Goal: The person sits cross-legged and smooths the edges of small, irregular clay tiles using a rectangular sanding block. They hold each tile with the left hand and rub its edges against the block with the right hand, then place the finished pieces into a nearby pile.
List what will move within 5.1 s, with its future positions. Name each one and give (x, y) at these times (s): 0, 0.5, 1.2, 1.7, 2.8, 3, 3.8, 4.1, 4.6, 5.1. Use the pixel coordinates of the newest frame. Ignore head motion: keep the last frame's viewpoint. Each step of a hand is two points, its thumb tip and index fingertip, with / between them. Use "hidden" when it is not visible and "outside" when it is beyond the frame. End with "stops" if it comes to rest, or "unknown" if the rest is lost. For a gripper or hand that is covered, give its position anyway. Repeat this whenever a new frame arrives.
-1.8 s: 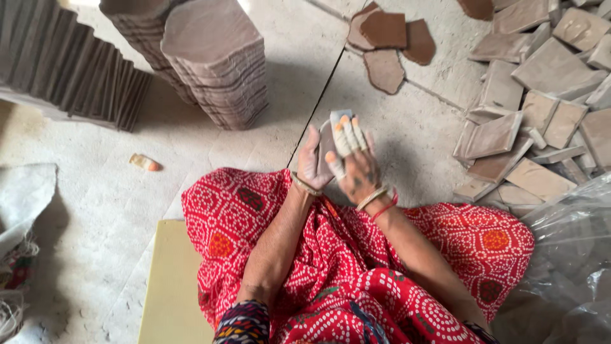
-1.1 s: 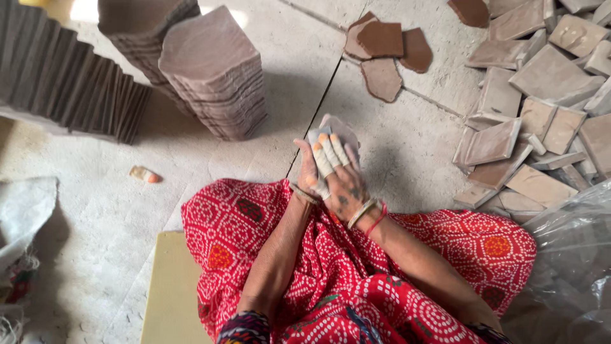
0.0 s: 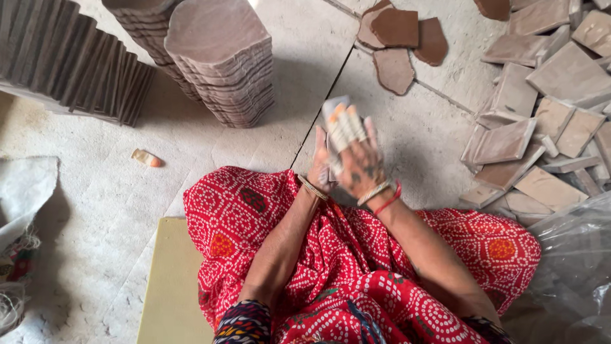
irregular clay tile: (336, 149) (327, 127) (336, 126) (317, 128) (323, 131) (326, 142) (316, 157) (335, 154) (343, 149) (334, 159)
grey rectangular sanding block: (337, 112) (350, 113) (316, 135) (344, 122) (365, 137) (338, 139) (328, 145) (340, 129) (378, 141) (352, 167)
left hand: (316, 124)/(347, 112) (303, 125)/(321, 100) (300, 123)/(324, 102) (287, 120)/(313, 96) (288, 121)/(308, 100) (297, 126)/(320, 112) (296, 140)/(322, 110) (317, 144)/(348, 133) (308, 139)/(334, 119) (318, 173)/(307, 142)
right hand: (325, 156)/(335, 123) (325, 155)/(340, 120) (313, 166)/(323, 131) (325, 166)/(336, 132) (371, 163)/(373, 136) (333, 174)/(339, 144) (325, 176)/(324, 149) (343, 157)/(343, 131) (391, 150)/(383, 144) (350, 188)/(358, 171)

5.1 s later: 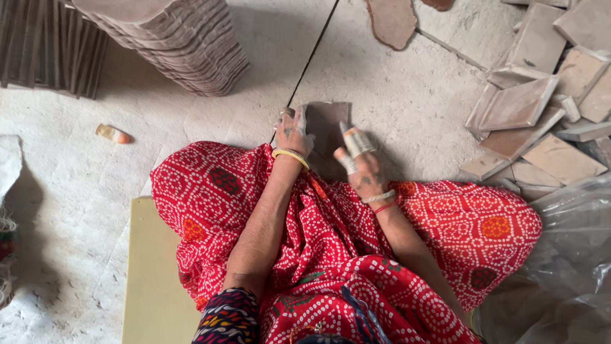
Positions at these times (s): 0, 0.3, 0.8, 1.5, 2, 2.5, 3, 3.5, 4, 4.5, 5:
grey rectangular sanding block: (346, 133) (343, 119) (336, 127) (334, 111) (325, 114) (329, 118) (325, 115) (335, 107) (353, 111) (334, 135) (333, 101)
left hand: (311, 139)/(298, 105) (313, 146)/(305, 105) (318, 150)/(307, 108) (293, 139)/(291, 120) (300, 137)/(298, 113) (303, 133)/(301, 110) (278, 130)/(278, 113) (290, 131)/(287, 113) (295, 130)/(294, 114) (256, 120)/(260, 100) (272, 116)/(268, 99)
right hand: (343, 156)/(352, 137) (318, 153)/(333, 121) (318, 150)/(326, 121) (314, 134)/(331, 109) (314, 127)/(311, 108) (315, 136)/(321, 109) (309, 137)/(323, 112) (329, 118)/(328, 109) (342, 142)/(350, 120) (324, 166)/(324, 131) (322, 143)/(332, 116)

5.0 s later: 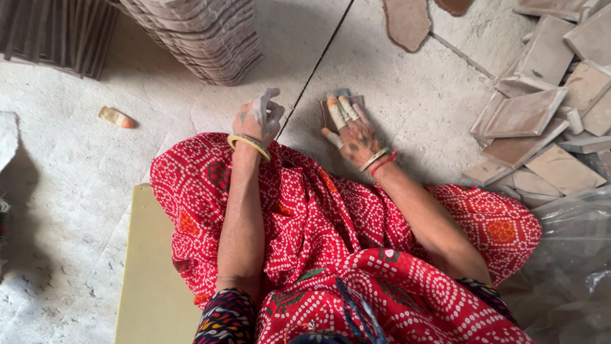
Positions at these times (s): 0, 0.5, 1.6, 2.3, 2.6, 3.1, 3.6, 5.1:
irregular clay tile: (341, 117) (341, 117) (354, 134) (347, 128) (346, 135) (340, 144) (354, 137) (364, 136)
grey rectangular sanding block: (339, 99) (328, 127) (380, 116) (391, 107) (352, 118) (340, 121) (368, 124) (376, 114)
left hand: (279, 110)/(276, 92) (285, 116)/(282, 99) (342, 137)/(326, 98) (343, 129)/(339, 112) (337, 129)/(338, 117) (337, 141)/(339, 125) (347, 139)/(348, 128) (354, 135)/(355, 126)
right hand: (325, 141)/(337, 114) (330, 158)/(323, 134) (381, 142)/(387, 114) (388, 123)/(398, 107) (352, 142)/(358, 120) (350, 151)/(359, 131) (363, 150)/(376, 130) (380, 138)/(375, 136)

